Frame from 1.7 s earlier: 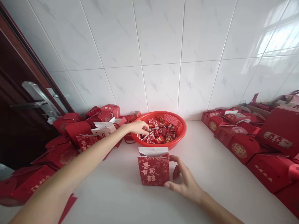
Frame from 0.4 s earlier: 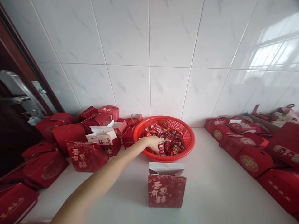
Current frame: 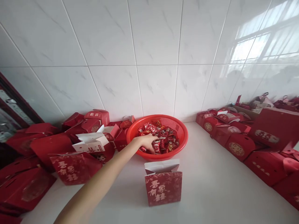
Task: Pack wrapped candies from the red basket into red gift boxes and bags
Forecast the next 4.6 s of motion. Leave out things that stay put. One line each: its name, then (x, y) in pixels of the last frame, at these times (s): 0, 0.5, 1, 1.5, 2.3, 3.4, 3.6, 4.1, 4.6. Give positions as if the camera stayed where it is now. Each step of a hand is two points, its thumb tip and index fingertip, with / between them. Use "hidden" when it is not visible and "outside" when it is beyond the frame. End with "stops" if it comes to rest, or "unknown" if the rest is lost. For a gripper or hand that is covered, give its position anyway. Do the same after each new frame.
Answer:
bunch of red and gold wrapped candies: hidden hidden hidden (164, 132) (161, 127) (164, 120) (165, 119) (167, 122) (167, 122)
left hand: (154, 156)/(159, 140) (153, 157)/(157, 149) (154, 140)/(155, 138) (157, 149)/(162, 137) (164, 127)/(160, 126) (164, 123)/(163, 117) (165, 122)/(163, 118) (154, 125)/(153, 126) (152, 133)/(149, 130)

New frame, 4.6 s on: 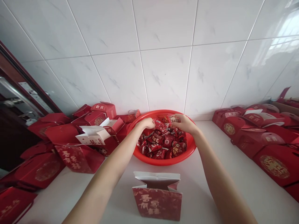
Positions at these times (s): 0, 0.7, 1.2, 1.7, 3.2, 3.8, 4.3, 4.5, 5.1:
bunch of red and gold wrapped candies: (174, 119) (176, 120) (177, 118) (180, 117) (179, 118) (178, 117) stops
left hand: (157, 130)/(155, 126) (174, 118)/(166, 116) (173, 115)/(169, 114) (157, 136)/(154, 132) (163, 143)/(162, 134) (165, 120)/(164, 122) (168, 116)/(172, 116) (168, 121)/(171, 113) (171, 123)/(170, 116)
right hand: (172, 124)/(170, 123) (169, 123)/(176, 125) (170, 122)/(172, 121) (174, 118)/(176, 119) (177, 121)/(177, 116) (175, 121)/(175, 118) stops

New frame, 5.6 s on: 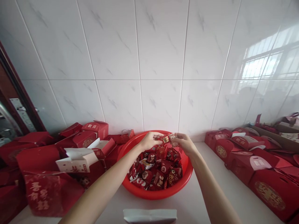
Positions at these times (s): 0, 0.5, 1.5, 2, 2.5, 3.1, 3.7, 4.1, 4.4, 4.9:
dark red candy with gold label: (164, 139) (163, 139) (162, 140) (157, 140) hidden hidden hidden hidden hidden hidden
red candy with white edge: hidden hidden hidden hidden hidden hidden hidden hidden (163, 170) (160, 143)
left hand: (163, 143)/(164, 137) (166, 145)/(165, 135) (167, 146)/(167, 137) (158, 144)/(158, 135) (146, 163)/(145, 156) (158, 164)/(160, 155) (151, 182)/(156, 175) (150, 192)/(158, 186) (161, 184)/(164, 176) (166, 152)/(165, 148)

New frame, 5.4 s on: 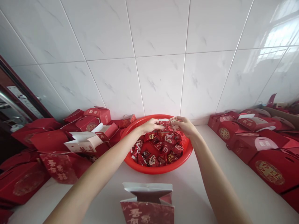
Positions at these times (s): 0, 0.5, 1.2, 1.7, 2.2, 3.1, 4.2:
left hand: (166, 129)/(163, 129) (171, 136)/(168, 132) (167, 127)/(167, 122) (165, 125)/(167, 115) (165, 130)/(167, 125) (149, 158)/(148, 150) (162, 148)/(155, 145)

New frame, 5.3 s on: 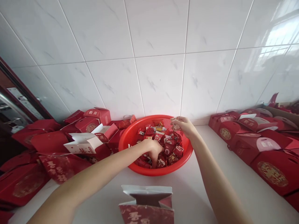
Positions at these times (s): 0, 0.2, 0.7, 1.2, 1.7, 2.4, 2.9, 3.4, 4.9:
left hand: (156, 167)/(160, 159) (153, 166)/(159, 158) (164, 131)/(169, 122) (161, 124)/(161, 117) (153, 130)/(156, 131) (165, 132)/(161, 133) (170, 125)/(167, 126) (142, 153)/(141, 146) (172, 165)/(167, 157)

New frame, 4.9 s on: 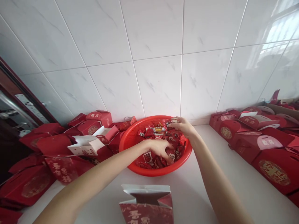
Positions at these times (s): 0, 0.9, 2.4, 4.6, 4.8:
left hand: (173, 165)/(167, 157) (166, 130)/(157, 131) (153, 140)/(153, 140) (167, 126)/(164, 125) (167, 127)/(164, 126)

